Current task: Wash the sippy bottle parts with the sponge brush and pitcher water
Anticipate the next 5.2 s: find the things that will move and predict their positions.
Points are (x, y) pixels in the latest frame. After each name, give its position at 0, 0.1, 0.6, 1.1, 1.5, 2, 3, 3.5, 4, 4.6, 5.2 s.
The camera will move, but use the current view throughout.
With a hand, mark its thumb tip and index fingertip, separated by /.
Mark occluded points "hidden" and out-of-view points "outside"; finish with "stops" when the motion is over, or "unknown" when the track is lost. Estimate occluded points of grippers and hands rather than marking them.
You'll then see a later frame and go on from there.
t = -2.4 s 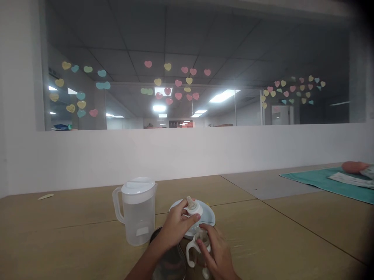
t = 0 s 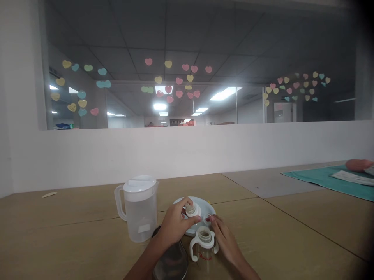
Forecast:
translucent pitcher with white lid: (141, 208) (141, 208) (141, 208) (141, 208) (141, 208) (141, 208) (140, 210) (138, 210) (140, 211) (147, 206) (147, 199)
white screw collar ring: (193, 212) (193, 211) (193, 210) (209, 224) (217, 229) (229, 220) (209, 218) (207, 219) (201, 219) stops
clear silicone nipple: (189, 208) (189, 208) (187, 210) (202, 225) (207, 234) (186, 208) hidden hidden hidden hidden hidden
left hand: (200, 217)/(194, 210) (200, 216)/(193, 211) (197, 217)/(189, 211) (211, 237)/(202, 224) (216, 242)/(209, 230) (196, 211)/(188, 207) (141, 180)/(144, 178) (122, 186)/(124, 186) (125, 181)/(125, 180) (159, 186)/(156, 179) (168, 191)/(164, 179)
right hand: (211, 217)/(206, 219) (210, 218)/(204, 219) (213, 217)/(207, 210) (217, 225)/(207, 211) (222, 234)/(209, 215) (236, 215)/(219, 214) (214, 213)/(210, 211) (215, 212)/(206, 214) (220, 212)/(214, 219) (224, 213)/(216, 224) (226, 215)/(221, 228)

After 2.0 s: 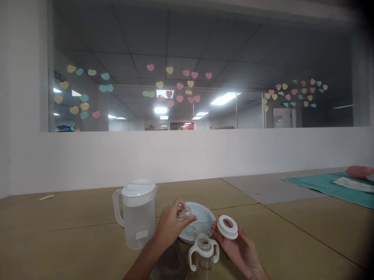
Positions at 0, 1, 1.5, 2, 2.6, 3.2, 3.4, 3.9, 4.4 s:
translucent pitcher with white lid: (139, 215) (137, 216) (136, 215) (137, 216) (145, 211) (145, 204) (146, 202) (167, 210) (145, 201)
white screw collar ring: (227, 227) (208, 224) (205, 225) (199, 225) stops
left hand: (195, 217)/(187, 212) (139, 184)/(142, 182) (120, 190)/(123, 191) (124, 186)/(123, 184) (158, 191)/(155, 183) (166, 196)/(163, 183) (166, 196)/(162, 182) (185, 207)/(178, 189) (125, 184)/(116, 182)
right hand: (235, 221)/(218, 220) (213, 219)/(209, 217) (214, 218)/(205, 220) (219, 218)/(213, 225) (223, 219)/(215, 230) (225, 221)/(220, 235) (225, 221)/(220, 235) (226, 221)/(220, 235) (222, 224)/(218, 236)

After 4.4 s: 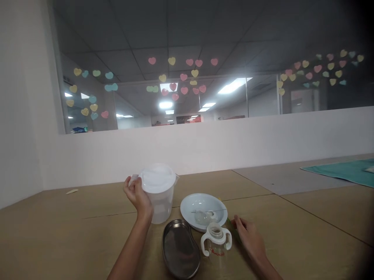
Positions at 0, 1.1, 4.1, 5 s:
translucent pitcher with white lid: (158, 194) (150, 205) (153, 204) (153, 204)
clear straw with white weight: hidden hidden (182, 188) (176, 252)
yellow sponge brush with green handle: hidden (231, 213) (222, 207) (227, 203)
left hand: (138, 178)/(130, 177) (133, 185)/(124, 188) (184, 183)/(178, 175) (183, 215)/(185, 215)
right hand: (236, 216)/(232, 227) (239, 231)/(234, 227) (236, 212)/(237, 208) (240, 211)/(241, 211)

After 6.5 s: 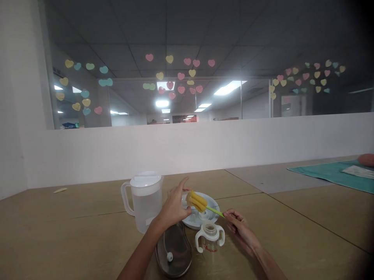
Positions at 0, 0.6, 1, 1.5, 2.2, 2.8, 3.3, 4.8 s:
white screw collar ring: (203, 215) (203, 215) (203, 215) (203, 215) (203, 215) (203, 215) (203, 215) (187, 219)
clear silicone nipple: hidden hidden hidden hidden (194, 207) (174, 245) (177, 242) (177, 242)
yellow sponge brush with green handle: (210, 209) (209, 208) (209, 208) (216, 200) (214, 209) (217, 210) (220, 212) (210, 213)
clear plastic bottle cap: (186, 200) (177, 207) (176, 228) (175, 228) stops
left hand: (188, 207)/(189, 179) (173, 212)/(179, 203) (174, 233)/(178, 214) (194, 218)/(198, 223) (193, 208)/(193, 196) (173, 240)/(177, 237) (176, 242)/(178, 234) (190, 223)/(188, 217)
right hand: (223, 213)/(225, 216) (222, 211)/(225, 214) (223, 212)/(225, 213) (230, 210)/(231, 208) (233, 204)/(229, 209) (226, 211)/(223, 211) (232, 216)/(225, 218) (238, 203)/(228, 211)

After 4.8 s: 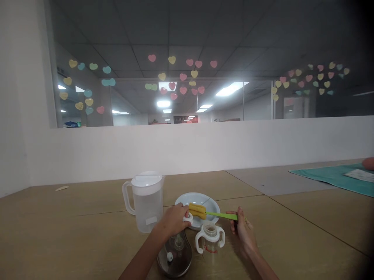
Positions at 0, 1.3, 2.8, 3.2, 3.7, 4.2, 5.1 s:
clear sippy bottle with white handles: (210, 240) (213, 239) (208, 221) (214, 248) (209, 248) stops
white screw collar ring: (188, 219) (177, 242) stops
clear straw with white weight: (168, 251) (168, 251) (168, 251) (168, 251) hidden hidden (196, 208)
yellow sponge brush with green handle: (210, 214) (224, 208) (226, 210) (223, 222) (220, 205) stops
thin wire straw brush: (205, 202) (205, 202) (205, 202) (205, 202) (205, 202) (197, 206) (206, 200)
left hand: (190, 224)/(188, 217) (220, 241)/(212, 224) (214, 219)/(198, 190) (220, 261)/(216, 219) unknown
right hand: (239, 205)/(228, 213) (250, 207)/(241, 214) (234, 216)/(233, 217) (230, 227)/(228, 229) (218, 207)/(213, 204) (201, 206)/(199, 209) (214, 198)/(214, 196)

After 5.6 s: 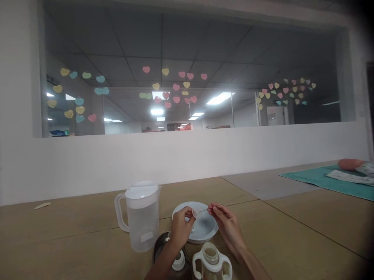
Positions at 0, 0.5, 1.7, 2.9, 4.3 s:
thin wire straw brush: (205, 210) (217, 207) (203, 216) (208, 210) (203, 210)
left hand: (194, 216)/(197, 215) (196, 219)/(198, 217) (200, 220)/(202, 220) (198, 218)/(200, 216) (196, 217)/(200, 222)
right hand: (213, 207)/(211, 206) (206, 214)/(203, 211) (200, 218)/(196, 218) (211, 208)/(212, 206) (204, 218)/(200, 214)

